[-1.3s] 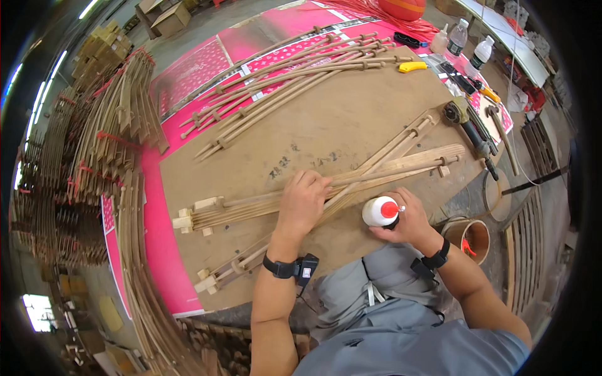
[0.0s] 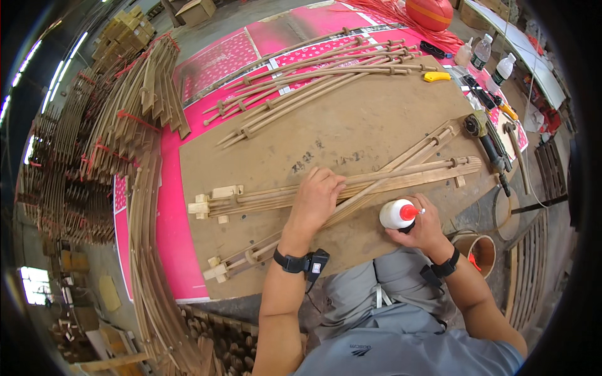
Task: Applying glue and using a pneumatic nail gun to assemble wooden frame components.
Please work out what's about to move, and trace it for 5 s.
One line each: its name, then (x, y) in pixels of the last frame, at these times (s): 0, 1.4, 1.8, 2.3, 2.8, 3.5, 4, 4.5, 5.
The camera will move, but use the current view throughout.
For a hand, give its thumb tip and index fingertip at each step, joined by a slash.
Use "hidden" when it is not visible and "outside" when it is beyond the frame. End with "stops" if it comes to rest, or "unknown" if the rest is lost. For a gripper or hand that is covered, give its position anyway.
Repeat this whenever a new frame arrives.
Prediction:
white glue bottle with red nozzle: (399, 214) (397, 216) (386, 213) (385, 211) (387, 210) (388, 210) (392, 210) (392, 210) (422, 205)
crossed wooden frame assembly: (348, 191) (360, 188) (374, 177) (369, 180) (371, 179) (369, 178) (370, 177) (368, 176) (363, 177)
left hand: (342, 187)/(342, 180) (337, 189)/(340, 183) (326, 186)/(329, 178) (329, 187)/(329, 177) (331, 185)/(329, 179) (332, 184)/(330, 177) (330, 181)/(329, 176) stops
right hand: (390, 229)/(402, 203) (388, 235)/(400, 209) (380, 228)/(393, 204) (378, 229)/(391, 203) (379, 230)/(393, 203) (381, 228)/(394, 200) (386, 235)/(401, 204) (411, 203)/(372, 230) (425, 206)/(411, 196)

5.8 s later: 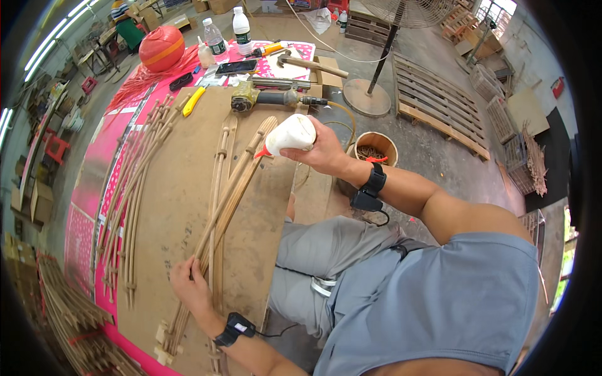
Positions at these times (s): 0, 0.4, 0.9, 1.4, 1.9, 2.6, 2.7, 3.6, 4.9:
white glue bottle with red nozzle: (289, 136) (286, 135) (282, 136) (279, 137) (277, 151) (237, 218) (236, 220) (204, 255) (183, 335)
crossed wooden frame assembly: (216, 226) (215, 225) (215, 223) (215, 223) (214, 229) (210, 243) (210, 243) (215, 259) (205, 250)
left hand: (195, 262)/(192, 259) (193, 262)/(189, 259) (193, 262)/(190, 259) (194, 261)/(191, 259) (195, 262)/(193, 260) (199, 259)/(196, 257) (199, 260)/(196, 258) (202, 255)/(198, 251) (196, 244)/(187, 242)
right hand: (282, 154)/(287, 124) (280, 152)/(284, 124) (275, 153)/(279, 125) (274, 153)/(277, 125) (275, 172)/(274, 138) (245, 225)/(230, 203) (244, 226)/(227, 205) (228, 267)/(200, 223) (198, 318)/(169, 327)

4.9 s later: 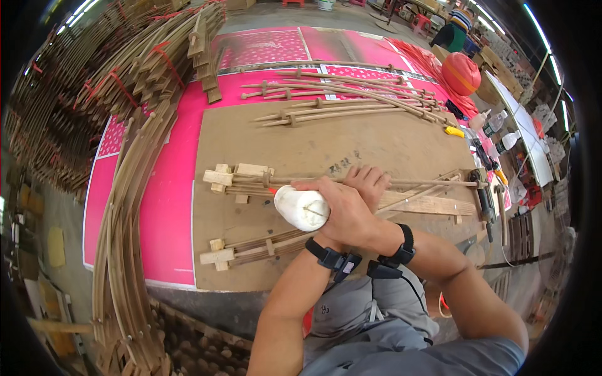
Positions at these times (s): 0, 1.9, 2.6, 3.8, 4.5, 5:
white glue bottle with red nozzle: (301, 207) (414, 239) stops
pneumatic nail gun: (484, 196) (484, 196) (484, 196) (485, 182) (442, 191) (438, 193)
left hand: (385, 189)/(386, 180) (351, 193)/(351, 188) (356, 193)/(355, 189) (362, 201)/(361, 195) stops
right hand: (317, 215)/(298, 187) (405, 244)/(384, 260) (450, 234)/(436, 256) (477, 184)/(482, 183) (432, 209)/(428, 193) (429, 210)/(429, 199)

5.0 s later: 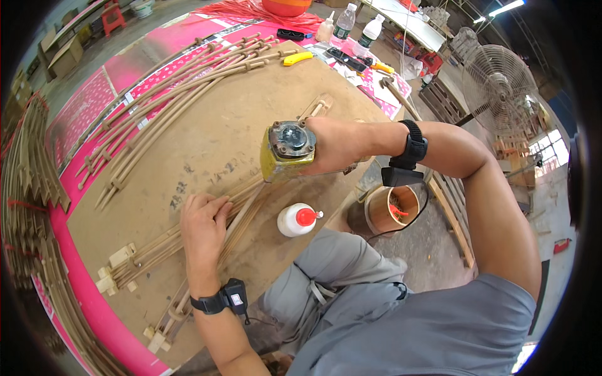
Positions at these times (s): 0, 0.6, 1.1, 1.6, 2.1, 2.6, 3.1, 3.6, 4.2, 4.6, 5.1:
white glue bottle with red nozzle: (297, 219) (297, 219) (297, 219) (297, 219) (297, 219) (297, 219) (297, 219) (270, 220) (300, 172) (296, 174) (296, 174)
pneumatic nail gun: (293, 152) (299, 150) (298, 151) (356, 98) (355, 93) (367, 102) stops
crossed wooden frame assembly: (248, 193) (249, 192) (249, 191) (253, 189) (248, 189) (242, 186) (228, 148) (190, 210) (238, 299) (258, 315) (258, 337)
left hand: (227, 206)/(223, 201) (227, 206)/(223, 200) (227, 206)/(223, 200) (225, 206)/(220, 201) (223, 216)/(210, 199) (232, 227)/(211, 189) (217, 212)/(190, 164) (213, 309)/(168, 279) (263, 339)/(228, 332) (265, 339)/(230, 330) (280, 342)/(240, 331)
right hand: (296, 175)/(292, 160) (301, 174)/(288, 154) (302, 174)/(295, 158) (354, 117)/(349, 102) (362, 108)/(358, 90) (346, 163)/(343, 143) (308, 226)/(303, 195) (270, 239)/(261, 205) (300, 206)/(306, 164) (336, 322)/(299, 268) (325, 342)/(279, 293)

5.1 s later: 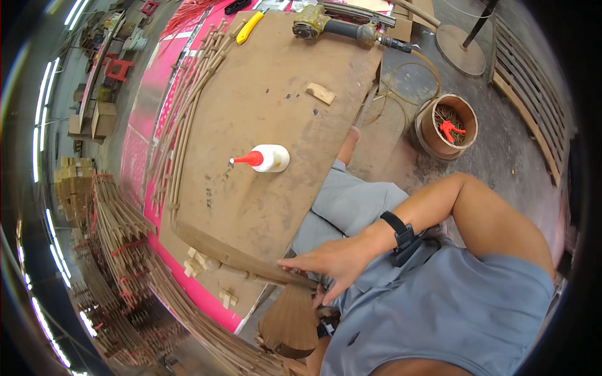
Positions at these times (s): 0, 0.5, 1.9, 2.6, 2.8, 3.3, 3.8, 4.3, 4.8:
crossed wooden frame assembly: (292, 291) (299, 279) (315, 293) (310, 293) (318, 287) (325, 274) (281, 211) (306, 230) (342, 238)
yellow rubber band: hidden hidden hidden hidden hidden hidden (433, 116) (441, 114) (370, 165)
left hand: (329, 290)/(295, 282) (319, 290)/(287, 274) (286, 295)/(295, 270) (251, 256)/(254, 227) (267, 229)/(269, 204) (282, 203)/(284, 186) (285, 197)/(288, 184) (288, 219)/(295, 209) (331, 229)/(326, 193)
right hand: (327, 304)/(280, 261) (321, 297)/(285, 265) (329, 306)/(299, 283) (374, 163)/(372, 151) (425, 120)/(424, 119) (416, 130)/(414, 131) (431, 121)/(433, 122) (439, 118)/(440, 114) (379, 184)/(372, 179)

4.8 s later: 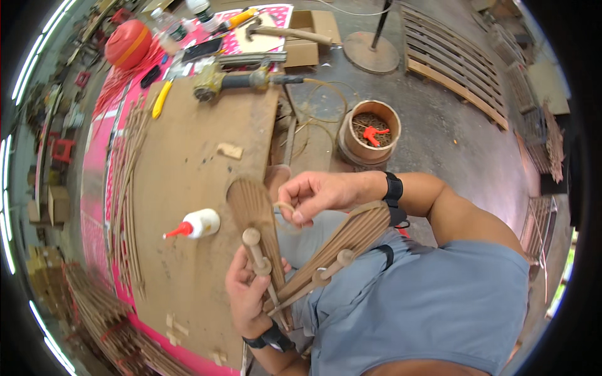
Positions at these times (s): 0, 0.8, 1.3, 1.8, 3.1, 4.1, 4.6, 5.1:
crossed wooden frame assembly: (282, 277) (273, 296) (274, 292) (280, 288) (276, 286) (286, 245) (288, 246) (259, 265)
yellow rubber band: (284, 207) (264, 254) (256, 231) (244, 196) (257, 240) (273, 241) (274, 241) (220, 203)
left hand: (266, 274)/(258, 241) (253, 290)/(255, 257) (256, 291)/(255, 262) (264, 286)/(262, 262) (259, 294)/(249, 274) (291, 258)/(268, 251) (292, 257)/(272, 248) (254, 266)/(242, 254)
right hand: (297, 221)/(290, 218) (271, 270)/(265, 272) (251, 236)/(235, 244) (268, 228)/(210, 198) (273, 203)/(286, 210) (268, 199)/(267, 187) (266, 200)/(270, 185) (339, 239)/(359, 217)

